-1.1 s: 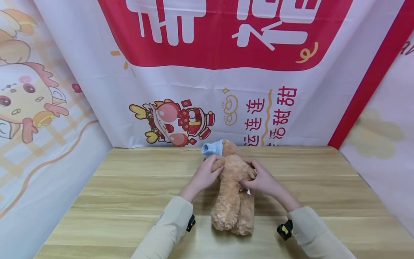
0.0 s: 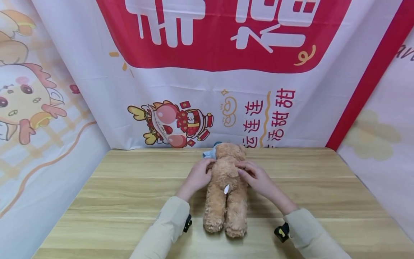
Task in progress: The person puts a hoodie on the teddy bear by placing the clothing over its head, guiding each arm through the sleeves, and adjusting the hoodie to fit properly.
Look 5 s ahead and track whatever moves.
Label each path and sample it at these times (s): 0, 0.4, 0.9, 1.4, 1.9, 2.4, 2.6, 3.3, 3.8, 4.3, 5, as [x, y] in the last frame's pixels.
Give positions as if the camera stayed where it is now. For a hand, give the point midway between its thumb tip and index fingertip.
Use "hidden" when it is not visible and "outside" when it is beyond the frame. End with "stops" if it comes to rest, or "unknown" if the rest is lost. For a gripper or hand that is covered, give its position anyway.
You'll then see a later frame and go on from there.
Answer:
brown teddy bear: [226, 183] [227, 183] [228, 188] [228, 189] [228, 189] [229, 191] [228, 193] stops
light blue hoodie: [210, 154] [210, 154] [210, 154] [210, 155] [213, 155] [216, 154] [219, 153] [223, 155] [226, 156] [227, 157] [227, 161]
left hand: [211, 164] [223, 160] [226, 171] [222, 170] [219, 162] stops
right hand: [233, 168] [234, 164] [233, 158] [233, 157] [235, 156] [233, 159] [233, 161] [233, 164] [233, 169] [233, 163] [233, 167]

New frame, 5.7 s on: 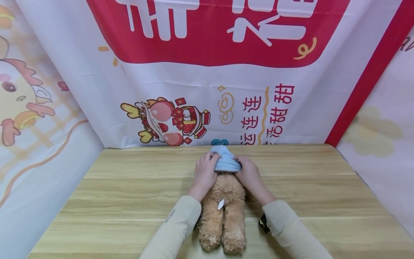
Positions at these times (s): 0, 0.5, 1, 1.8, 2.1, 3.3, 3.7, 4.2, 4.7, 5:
left hand: [214, 164] [218, 158] [220, 162] [217, 165] [221, 164] [218, 168] [225, 169] [229, 171] [227, 165] [227, 166]

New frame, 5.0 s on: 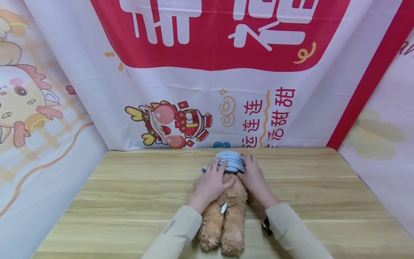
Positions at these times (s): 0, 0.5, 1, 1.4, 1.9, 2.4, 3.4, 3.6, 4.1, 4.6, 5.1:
light blue hoodie: [230, 161] [229, 161] [228, 161] [229, 162] [231, 164] [231, 165] [231, 168] [231, 168] [230, 168] [230, 171] [231, 172]
right hand: [236, 164] [234, 171] [233, 170] [235, 174] [235, 165] [236, 167] [236, 166] [236, 167] stops

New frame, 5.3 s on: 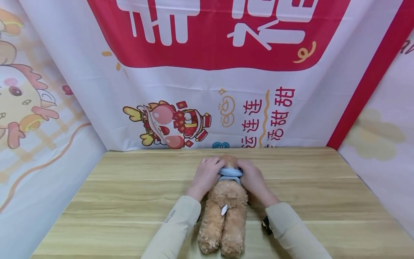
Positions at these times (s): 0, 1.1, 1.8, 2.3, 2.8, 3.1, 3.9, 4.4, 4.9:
left hand: [220, 168] [227, 170] [230, 171] [228, 171] [226, 170] [228, 170] [226, 172] [217, 170] [214, 173]
right hand: [238, 172] [235, 172] [230, 163] [231, 162] [234, 159] [229, 159] [234, 164] [234, 172] [237, 173]

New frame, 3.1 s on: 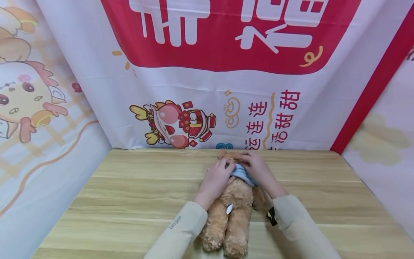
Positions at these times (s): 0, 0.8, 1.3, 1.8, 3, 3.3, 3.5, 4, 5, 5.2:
brown teddy bear: [232, 199] [233, 197] [229, 194] [228, 193] [228, 187] [230, 186] [231, 186] [231, 183] stops
light blue hoodie: [240, 173] [237, 170] [233, 166] [232, 167] [230, 166] [230, 166] [230, 167] [231, 165] stops
left hand: [233, 171] [230, 172] [222, 170] [219, 173] [215, 180] [217, 181] [215, 180] [213, 178] stops
right hand: [234, 160] [239, 164] [239, 173] [241, 174] [239, 182] [240, 182] [241, 183] [243, 184] [244, 180] [245, 180]

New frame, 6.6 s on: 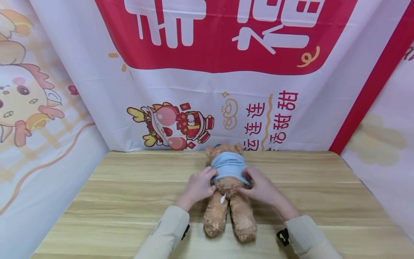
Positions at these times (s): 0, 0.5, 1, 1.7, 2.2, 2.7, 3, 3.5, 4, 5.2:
brown teddy bear: [228, 186] [229, 185] [231, 186] [233, 187] [235, 186] [234, 189] [236, 191] [234, 191] [233, 190] [230, 191]
light blue hoodie: [229, 166] [230, 167] [232, 172] [234, 169] [235, 170] [235, 173] [236, 176] [235, 175] [235, 175] [229, 171]
left hand: [213, 181] [218, 183] [219, 184] [217, 179] [220, 177] [220, 179] [222, 181] [217, 185] stops
right hand: [236, 184] [235, 183] [237, 194] [237, 160] [237, 159] [232, 155] [235, 157] [242, 157] [240, 156] [226, 186]

